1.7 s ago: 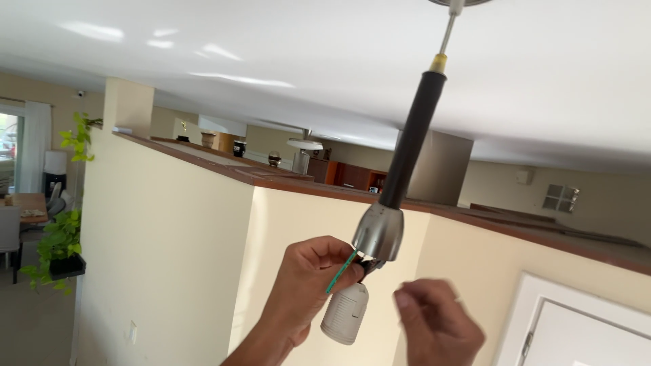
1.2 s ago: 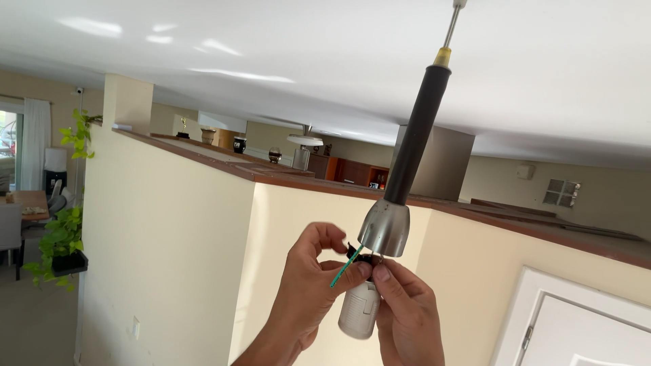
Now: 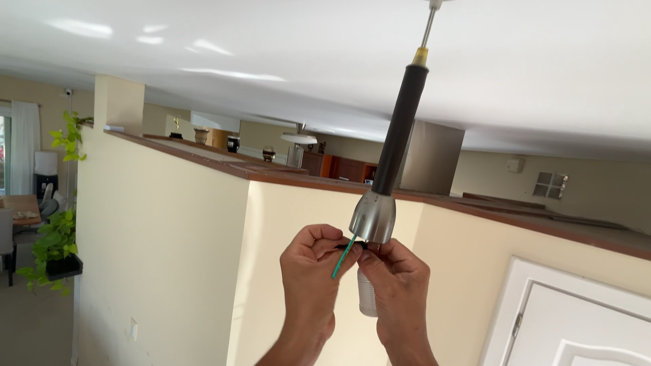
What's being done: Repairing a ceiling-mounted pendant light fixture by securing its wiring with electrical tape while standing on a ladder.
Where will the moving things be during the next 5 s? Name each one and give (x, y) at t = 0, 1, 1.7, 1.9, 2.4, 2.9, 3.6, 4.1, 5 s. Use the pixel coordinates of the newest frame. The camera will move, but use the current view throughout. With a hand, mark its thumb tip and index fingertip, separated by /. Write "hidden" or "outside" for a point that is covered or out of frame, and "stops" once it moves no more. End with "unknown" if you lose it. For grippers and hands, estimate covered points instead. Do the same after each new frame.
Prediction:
white lamp socket: (367, 293) (373, 285) (368, 285) (369, 290) (369, 285) (381, 281) (383, 285) (374, 286) (379, 289)
strip of black electrical tape: (356, 245) (364, 247) (379, 244) (373, 244) stops
left hand: (358, 249)/(342, 238) (370, 247)/(357, 233) (367, 236)/(342, 216) (365, 240)/(341, 217) (362, 239)/(344, 213) (366, 242)/(345, 203) (366, 240)/(346, 207) (363, 242)/(351, 214) (373, 232)/(346, 215)
right hand: (361, 255)/(360, 251) (375, 247)/(373, 248) (375, 255)/(379, 238) (374, 248)/(372, 240) (369, 240)/(372, 236) (363, 239)/(368, 230) (368, 236)/(370, 239) (375, 244)/(362, 242) (371, 249)/(369, 244)

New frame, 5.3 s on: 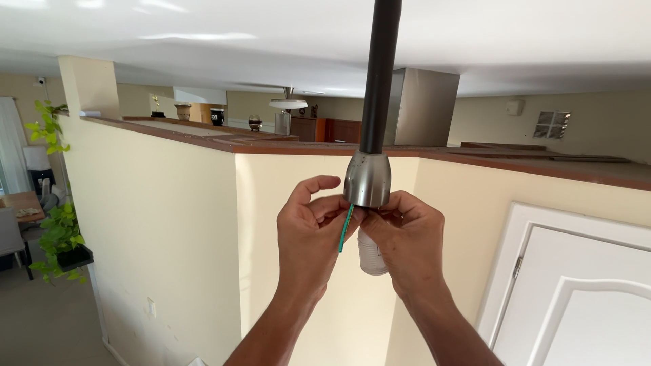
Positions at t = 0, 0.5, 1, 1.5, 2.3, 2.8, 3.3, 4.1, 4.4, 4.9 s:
white lamp socket: (371, 253) (374, 250) (371, 250) (370, 251) (358, 246) (361, 250) (358, 246) (356, 250) (357, 253) (361, 261)
left hand: (367, 207)/(341, 186) (358, 213)/(341, 176) (371, 213)/(337, 174) (369, 214)/(350, 166) (359, 206)/(346, 172) (362, 208)/(348, 170) (358, 207)/(350, 190) (366, 212)/(350, 171) (372, 216)/(364, 176) (375, 220)/(355, 203)
right hand: (356, 214)/(364, 212) (367, 217)/(364, 211) (362, 219)/(365, 207) (362, 220)/(373, 208) (366, 221)/(376, 194) (362, 223)/(371, 197) (369, 221)/(375, 204) (371, 221)/(376, 205) (370, 224)/(381, 210) (376, 229)/(387, 208)

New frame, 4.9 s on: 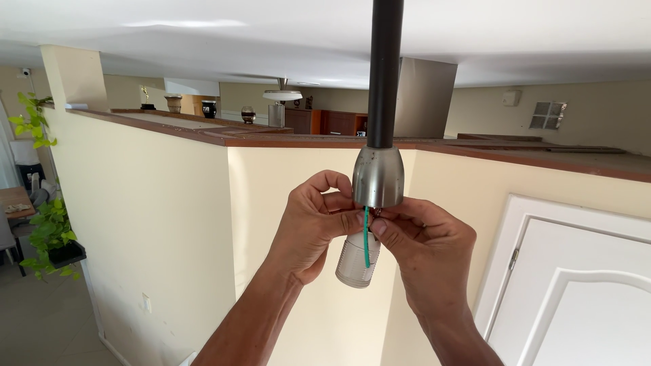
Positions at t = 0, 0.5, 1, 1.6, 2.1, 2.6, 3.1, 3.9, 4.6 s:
black and steel pendant light fixture: (382, 108) (379, 104) (375, 104) (375, 103) (381, 103) (379, 103) (374, 104) (375, 106) (369, 104)
white lamp socket: (357, 260) (353, 260) (354, 254) (339, 258) (334, 260) (333, 257) (334, 257) (341, 262) (344, 264)
left hand: (372, 217)/(350, 199) (373, 207)/(378, 211) (358, 202)/(357, 227) (363, 203)/(363, 216) (362, 206)/(362, 216) (353, 209)/(354, 223) (360, 212)/(358, 215) (359, 222)/(365, 215) (354, 224)/(360, 208)
right hand: (372, 226)/(384, 204) (367, 223)/(377, 202) (370, 218)/(369, 195) (368, 215)/(370, 198) (369, 215)/(378, 203) (366, 213)/(369, 208) (364, 215)/(359, 219) (363, 215)/(355, 213) (359, 209)/(356, 220)

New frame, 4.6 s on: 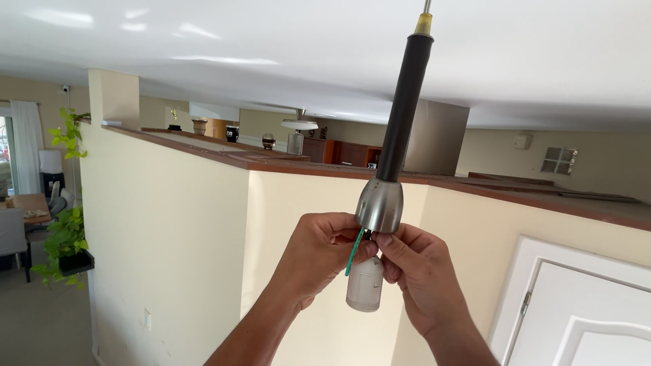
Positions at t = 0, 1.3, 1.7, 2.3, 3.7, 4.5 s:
black and steel pendant light fixture: (395, 144) hidden (385, 160) (391, 154) hidden hidden

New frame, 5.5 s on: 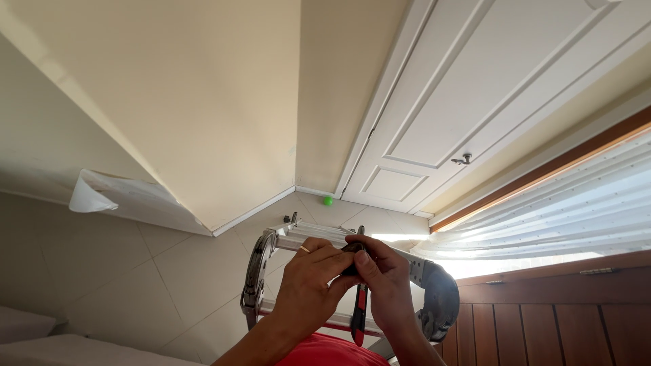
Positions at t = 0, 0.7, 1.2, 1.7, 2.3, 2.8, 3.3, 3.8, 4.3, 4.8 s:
roll of black electrical tape: (353, 256) (376, 273) (370, 270) (366, 281) (366, 279) (365, 283) (365, 292) (366, 297) (376, 298) (345, 291)
left hand: (359, 268)/(363, 264) (375, 286)/(383, 269) (364, 280)/(373, 275) (359, 302)/(372, 290) (354, 296)/(359, 290) (346, 290)/(364, 286) (370, 305)/(349, 293) (367, 322)/(354, 298) (366, 318)/(372, 317) (362, 298)/(352, 278)
right hand: (358, 253)/(347, 240) (394, 267)/(372, 252) (370, 290)/(375, 289) (372, 294)/(379, 275) (375, 293)/(372, 271) (373, 299)/(378, 294) (387, 310)/(392, 308) (382, 308)/(398, 295) (399, 288)/(423, 290) (413, 265)/(441, 261)

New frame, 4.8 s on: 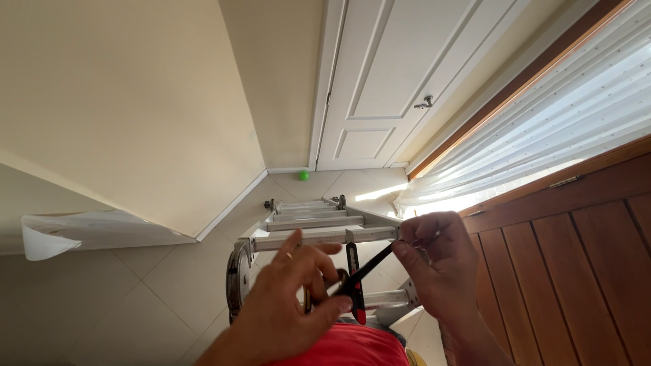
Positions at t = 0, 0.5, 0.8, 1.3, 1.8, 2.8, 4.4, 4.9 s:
roll of black electrical tape: (328, 301) (320, 292) (311, 293) (304, 286) hidden hidden hidden hidden
red and black utility knife: (355, 279) (355, 279) (355, 279) (357, 282) (334, 288) (349, 272) hidden hidden
strip of black electrical tape: (368, 267) (352, 265) (334, 253) (307, 230) (317, 238) (290, 254) hidden hidden
left hand: (348, 303)/(332, 286) (337, 295)/(354, 255) (334, 300)/(348, 257) (310, 284)/(319, 239) (318, 297)/(326, 244) (317, 296)/(303, 254) unknown
right hand: (395, 247)/(422, 237) (375, 239)/(394, 225) (373, 222)/(389, 210) (362, 297)/(362, 268) (351, 302)/(343, 273) (345, 279)/(352, 257) unknown

